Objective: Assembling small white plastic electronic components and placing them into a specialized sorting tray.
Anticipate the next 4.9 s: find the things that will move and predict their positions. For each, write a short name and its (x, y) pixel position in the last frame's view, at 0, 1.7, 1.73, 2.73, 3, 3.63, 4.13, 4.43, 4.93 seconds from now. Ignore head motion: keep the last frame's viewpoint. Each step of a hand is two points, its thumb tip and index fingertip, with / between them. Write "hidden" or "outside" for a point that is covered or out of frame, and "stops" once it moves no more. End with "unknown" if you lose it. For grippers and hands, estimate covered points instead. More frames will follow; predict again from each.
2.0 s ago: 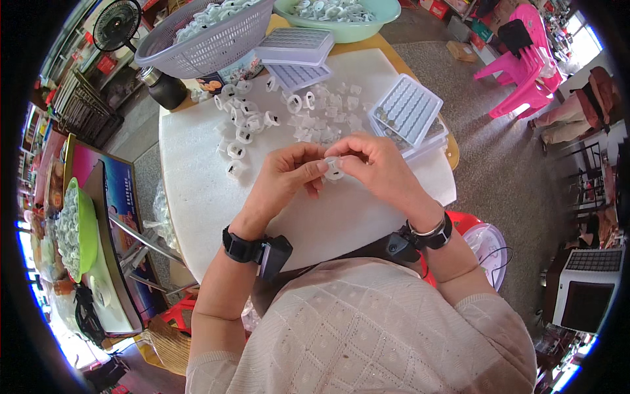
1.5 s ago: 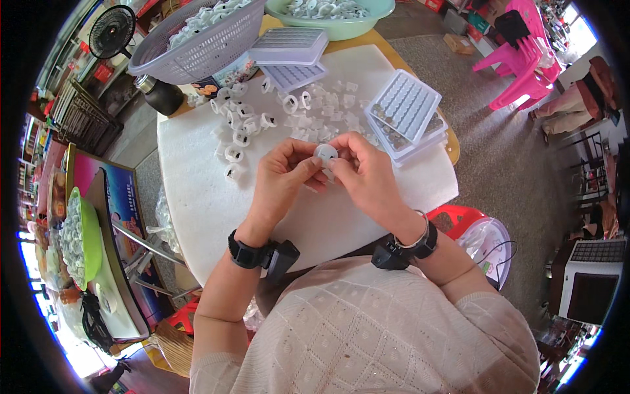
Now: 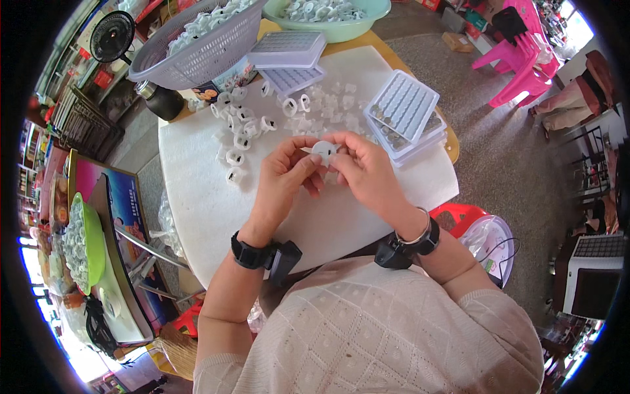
white plastic button-battery tray: (404, 105) (396, 116) (396, 117) (375, 85) (345, 45) (286, 46) stops
left hand: (312, 152)/(317, 144) (322, 172)/(326, 163) (321, 171)/(325, 163) (319, 162)/(324, 157) (322, 159)/(328, 153) (323, 158)/(327, 153) (292, 145)/(298, 137) (278, 138)/(281, 132) (259, 150)/(256, 144)
right hand: (337, 158)/(328, 143) (422, 94)/(424, 93) (422, 96)/(423, 94) (421, 90)/(420, 79) (389, 54)/(388, 48) (312, 46)/(313, 48) (312, 72)/(318, 74) (327, 146)/(330, 144) (316, 155)/(317, 150)

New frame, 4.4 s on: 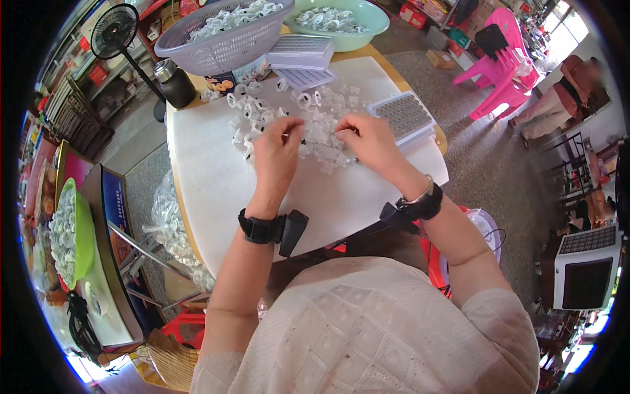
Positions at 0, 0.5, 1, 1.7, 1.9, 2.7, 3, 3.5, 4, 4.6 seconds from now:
white round LED housing: (249, 158) (244, 158) (239, 157) (276, 140) (272, 136) (312, 142) (323, 148) (311, 146) stops
left hand: (294, 125)/(296, 120) (277, 134)/(274, 128) (245, 159)/(236, 147) (280, 135)/(277, 132) (275, 133)/(274, 131) (304, 146)/(308, 129) (303, 144)/(313, 135) stops
right hand: (337, 134)/(339, 134) (328, 140)/(328, 138) (346, 154)/(344, 152) (304, 141)/(304, 140) (305, 132)/(307, 133) (327, 136)/(321, 131) (337, 144)/(331, 141) (372, 128)/(370, 126) (377, 138)/(375, 136) (358, 143)/(355, 141)

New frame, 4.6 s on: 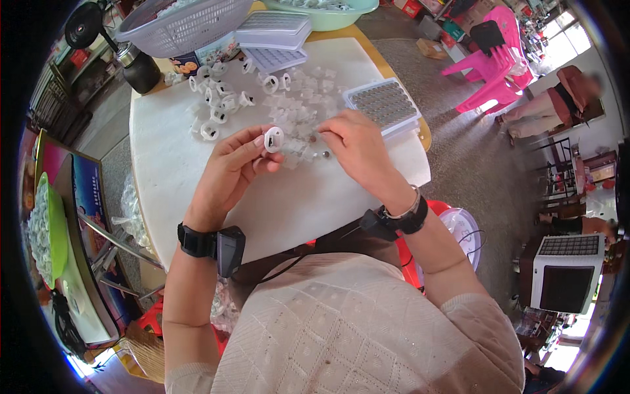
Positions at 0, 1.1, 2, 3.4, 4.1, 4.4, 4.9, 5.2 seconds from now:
white round LED housing: (274, 139) (279, 145) (280, 148) (282, 160) (286, 154) (276, 148) (279, 148) (283, 151)
silver button battery: (335, 150) (335, 150) (335, 150) (335, 150) (335, 150) (335, 150) (336, 154) (295, 150)
left hand: (260, 137)/(274, 129) (264, 143)/(282, 134) (268, 147)/(286, 138) (272, 154)/(290, 150) (275, 150)/(290, 143) (262, 145)/(278, 136) (266, 147)/(279, 138) (270, 149)/(286, 138)
right hand: (329, 135)/(326, 132) (292, 147)/(294, 141) (293, 151)/(295, 146) (289, 161)/(294, 152) (299, 147)/(298, 139) (352, 144)/(351, 138) (344, 152)/(342, 147) (305, 156)/(307, 148)

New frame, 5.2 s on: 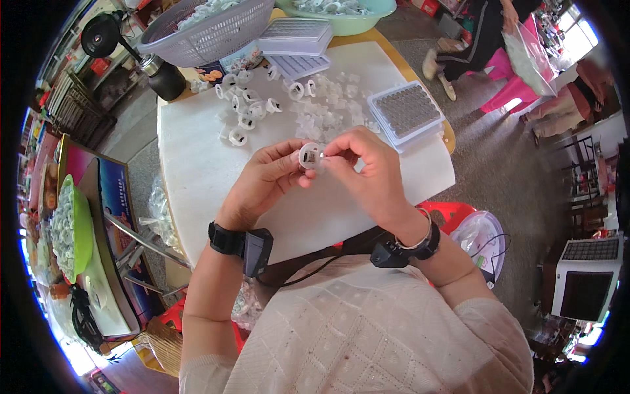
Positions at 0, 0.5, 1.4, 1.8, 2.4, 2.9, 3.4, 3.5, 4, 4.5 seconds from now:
white round LED housing: (310, 156) (310, 157) (313, 168) (315, 171) (312, 163) (313, 162) (312, 158) (314, 156) (309, 157) (313, 151)
silver button battery: (322, 155) (315, 159) (317, 167) hidden hidden hidden hidden hidden hidden hidden
left hand: (298, 154)/(313, 143) (298, 153)/(316, 143) (306, 162)/(320, 156) (310, 165)/(322, 163) (303, 158)/(316, 154) (304, 155)/(316, 150) (301, 155)/(314, 151) (301, 151)/(313, 147) (300, 148)/(316, 146) (303, 154)/(317, 144)
right hand: (332, 161)/(333, 152) (322, 158)/(323, 153) (324, 167)/(325, 162) (326, 170)/(327, 162) (322, 165)/(318, 153) (321, 163)/(319, 149) (323, 162)/(320, 139) (324, 168)/(321, 140) (317, 169)/(313, 145) (327, 150)/(324, 146)

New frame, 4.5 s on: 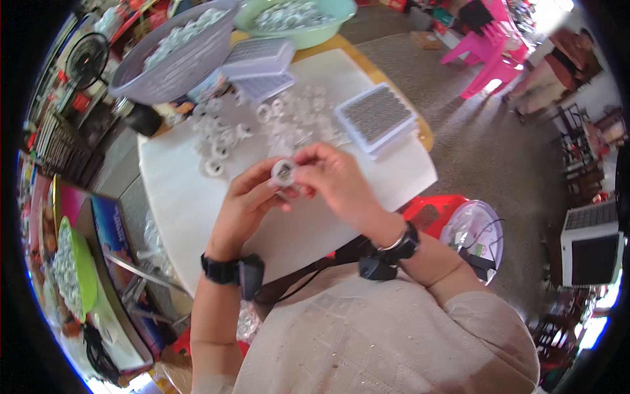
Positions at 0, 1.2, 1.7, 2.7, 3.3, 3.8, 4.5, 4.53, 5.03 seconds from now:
white round LED housing: (285, 172) (284, 174) (284, 172) (282, 172) (289, 179) (293, 182) (293, 174) (293, 173) (287, 174)
small translucent plastic battery cover: hidden hidden (335, 165) (328, 197) (294, 183) (292, 181) (293, 175) (293, 174) (287, 175)
right hand: (297, 170)/(295, 166) (328, 151)/(323, 147) (345, 164)/(346, 160) (340, 203)/(337, 195) (314, 187)/(308, 178) (309, 184)/(306, 176) (304, 178)/(305, 165) (304, 177)/(305, 164) (299, 178)/(300, 165)

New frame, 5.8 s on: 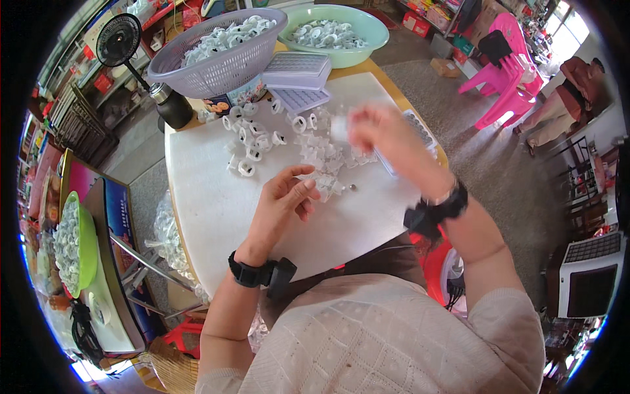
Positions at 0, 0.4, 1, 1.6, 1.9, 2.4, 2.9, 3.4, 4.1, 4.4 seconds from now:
white round LED housing: (279, 139) (279, 139) (281, 163) (313, 179) (319, 185) (321, 184) (309, 182) (303, 183) (308, 183) (309, 181)
left hand: (313, 181)/(316, 173) (313, 182)/(319, 178) (272, 160)/(286, 151) (295, 175)/(313, 162) (302, 178)/(325, 175) (302, 180)/(322, 171) (298, 179)/(311, 168) (290, 180)/(306, 171) (296, 180)/(311, 172) (296, 179)/(311, 169)
right hand: (350, 137)/(348, 131) (319, 142)/(313, 135) (301, 186)/(291, 170) (328, 180)/(324, 168) (333, 181)/(325, 172) (334, 183)/(328, 174) (374, 162)/(367, 153) (357, 189)/(354, 183) (363, 193)/(363, 191) (361, 194)/(359, 189)

